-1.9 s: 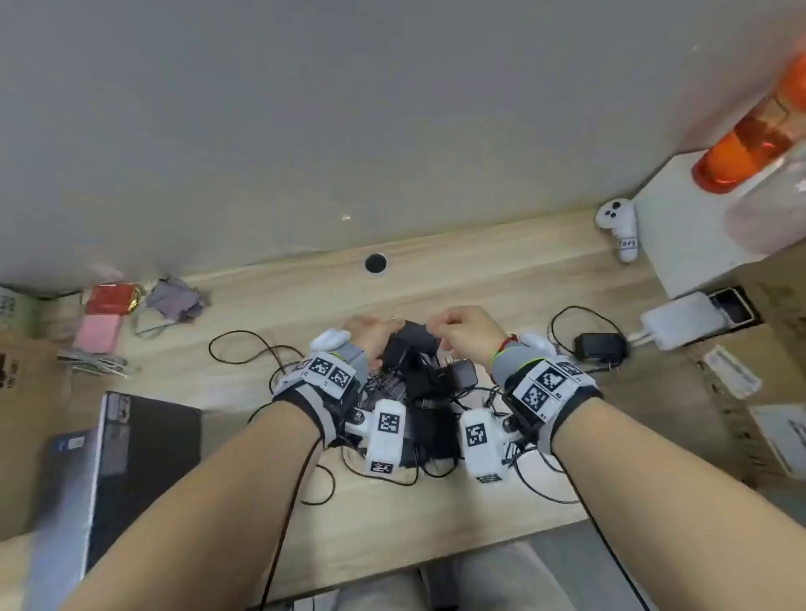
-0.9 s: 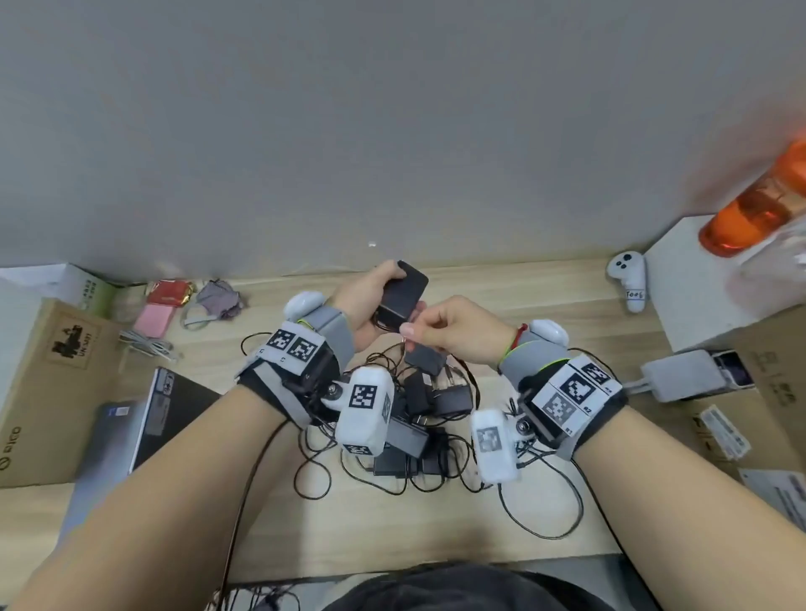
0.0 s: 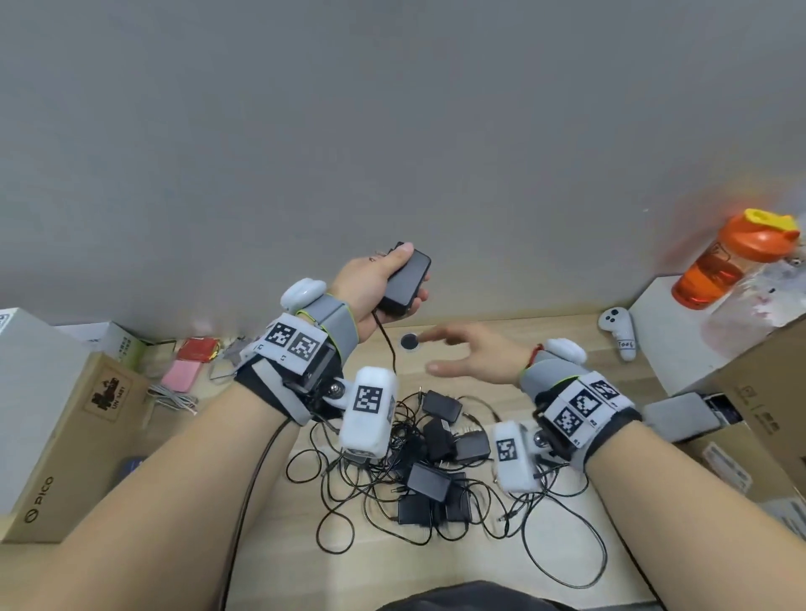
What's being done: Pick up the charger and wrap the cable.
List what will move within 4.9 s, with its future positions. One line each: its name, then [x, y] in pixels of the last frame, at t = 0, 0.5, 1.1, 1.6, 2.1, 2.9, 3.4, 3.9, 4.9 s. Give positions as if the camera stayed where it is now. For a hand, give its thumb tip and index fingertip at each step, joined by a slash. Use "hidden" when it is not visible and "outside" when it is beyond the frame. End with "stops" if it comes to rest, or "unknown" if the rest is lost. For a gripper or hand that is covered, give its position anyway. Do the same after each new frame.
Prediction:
black charger with cable: [403, 281] [369, 253] [304, 227] [394, 261] [391, 292] [402, 277] [393, 290] [420, 309] [403, 290]
left hand: [411, 246]/[418, 267] [372, 214]/[386, 235] [301, 192]/[320, 210] [402, 228]/[409, 250] [417, 266]/[407, 279] [417, 250]/[413, 263] [415, 282]/[397, 278] [442, 309]/[431, 297] [425, 296]/[402, 283]
right hand: [427, 368]/[420, 341] [465, 369]/[470, 397] [552, 389]/[571, 404] [379, 339]/[371, 341] [419, 278]/[411, 292] [429, 273]/[428, 290] [432, 284]/[437, 299] [438, 261]/[449, 270] [425, 266]/[436, 277]

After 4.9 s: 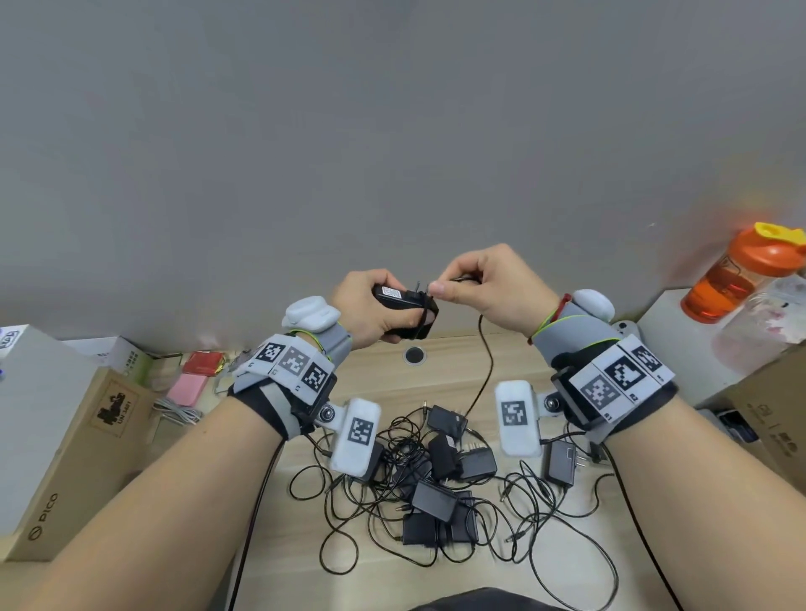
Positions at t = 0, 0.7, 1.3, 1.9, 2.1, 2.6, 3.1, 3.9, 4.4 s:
black charger with cable: [405, 310] [414, 275] [401, 302] [425, 291] [409, 270] [396, 300] [433, 304] [389, 271] [397, 286]
left hand: [428, 315]/[405, 302] [438, 273]/[415, 267] [429, 307]/[401, 292] [446, 296]/[425, 283] [432, 267]/[412, 263] [427, 301]/[397, 291] [455, 312]/[436, 295] [411, 253]/[386, 261] [418, 279]/[405, 265]
right hand: [428, 286]/[438, 297] [432, 288]/[433, 316] [428, 281]/[429, 289] [445, 284]/[445, 299] [428, 303]/[419, 319] [423, 294]/[424, 305] [453, 260]/[455, 275] [419, 310]/[430, 338] [420, 303]/[410, 289]

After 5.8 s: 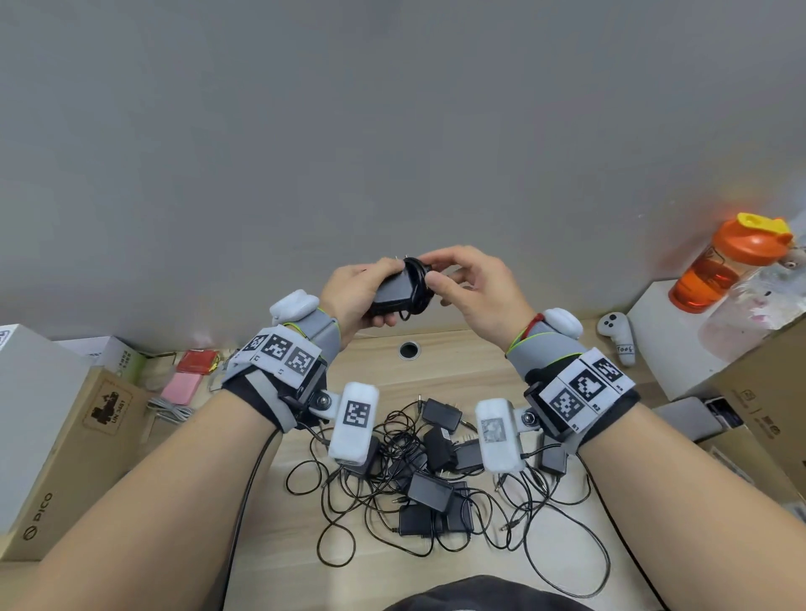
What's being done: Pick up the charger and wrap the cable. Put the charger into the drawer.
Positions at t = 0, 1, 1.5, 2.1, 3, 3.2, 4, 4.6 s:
black charger with cable: [401, 290] [412, 309] [444, 347] [529, 447] outside outside outside outside
dark drawer with wooden front: hidden hidden hidden hidden hidden hidden [608, 598] [641, 599]
left hand: [401, 261]/[405, 288] [443, 289]/[431, 287] [470, 347]/[458, 336] [562, 417]/[548, 433] outside outside outside outside
right hand: [425, 275]/[419, 263] [436, 273]/[450, 270] [464, 314]/[480, 317] [554, 411]/[551, 428] outside outside outside/[629, 576] outside

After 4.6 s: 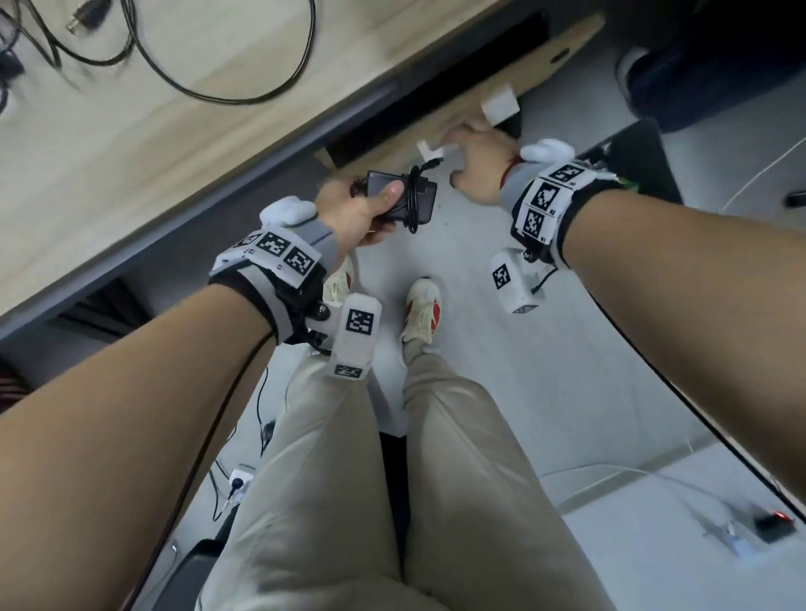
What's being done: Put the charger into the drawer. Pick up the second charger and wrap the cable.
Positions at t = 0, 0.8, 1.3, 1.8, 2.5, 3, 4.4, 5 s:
black charger with cable: [402, 198] [439, 266] [448, 264] [448, 256] [443, 275] [443, 267] stops
dark drawer with wooden front: [447, 103] [472, 183] [463, 209] stops
left hand: [400, 184]/[391, 192] [434, 264]/[429, 260] [442, 257]/[424, 256] [421, 265]/[403, 251] [413, 270]/[402, 259] [408, 213]/[400, 212] outside unknown
right hand: [456, 173]/[445, 138] [522, 303]/[521, 285] [497, 257]/[508, 282] [452, 241]/[464, 225] [440, 262]/[473, 252] [430, 225]/[440, 221] outside unknown

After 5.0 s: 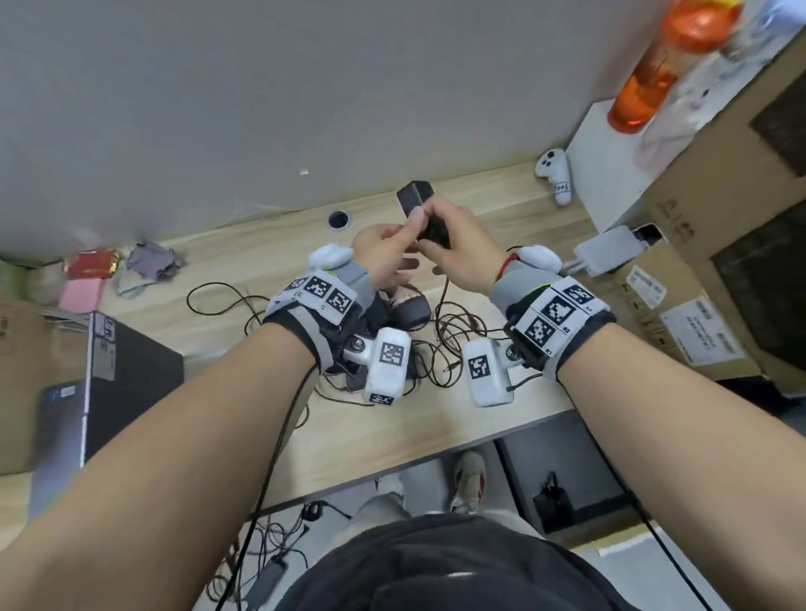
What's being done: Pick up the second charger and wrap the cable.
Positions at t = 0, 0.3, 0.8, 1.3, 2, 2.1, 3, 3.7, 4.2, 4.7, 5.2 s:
black charger with cable: [423, 212] [423, 190] [402, 191] [398, 181] [422, 219] [419, 216] [399, 214] [424, 185] [393, 176] [422, 199] [434, 170]
left hand: [418, 207]/[418, 234] [424, 166]/[425, 201] [411, 161]/[410, 181] [431, 171]/[414, 186] [453, 242]/[439, 233] [454, 236]/[436, 227] [429, 210]/[401, 197] [452, 185]/[434, 174] [426, 175]/[389, 168] [447, 209]/[418, 188] [466, 176]/[433, 163]
right hand: [421, 248]/[417, 231] [462, 234]/[430, 210] [437, 205]/[443, 222] [404, 231]/[409, 254] [448, 174]/[446, 208] [441, 182]/[440, 206] [445, 177]/[452, 201] [449, 173]/[453, 202] [419, 202]/[419, 221] [444, 142]/[457, 157] [456, 179]/[458, 203]

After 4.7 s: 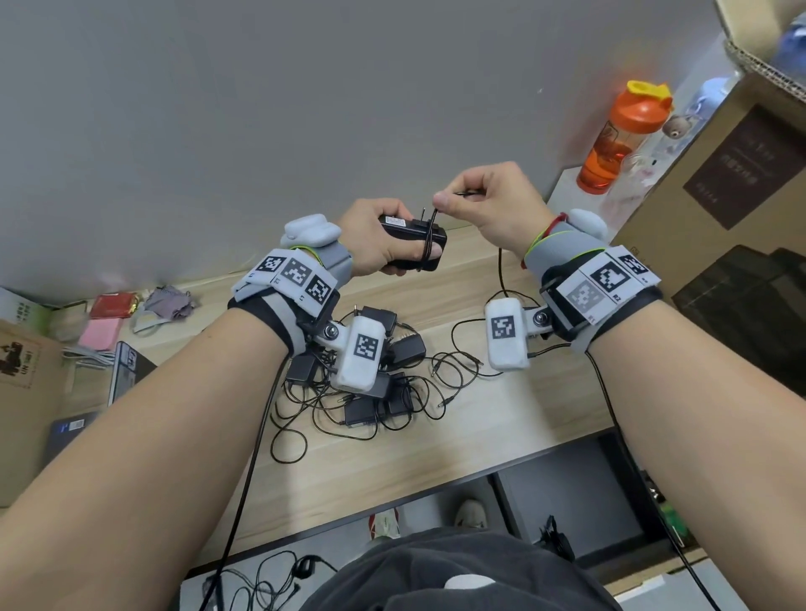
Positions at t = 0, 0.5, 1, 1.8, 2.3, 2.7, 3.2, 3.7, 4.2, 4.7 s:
black charger with cable: [413, 242] [423, 220] [396, 219] [423, 230] [395, 217] [408, 246] [436, 233] [400, 189] [393, 225] [408, 227]
left hand: [434, 250]/[410, 234] [448, 223]/[422, 213] [423, 223]/[390, 213] [449, 235]/[416, 222] [426, 210]/[390, 210] [432, 254]/[404, 235] [460, 239]/[432, 223] [424, 179]/[392, 186] [417, 225]/[388, 205] [424, 223]/[413, 211]
right hand: [430, 197]/[442, 209] [443, 227]/[445, 246] [413, 231]/[412, 243] [442, 197]/[437, 214] [415, 245]/[415, 260] [428, 217]/[438, 226] [452, 194]/[455, 223] [425, 243]/[432, 277] [419, 231]/[418, 244] [428, 214]/[427, 199]

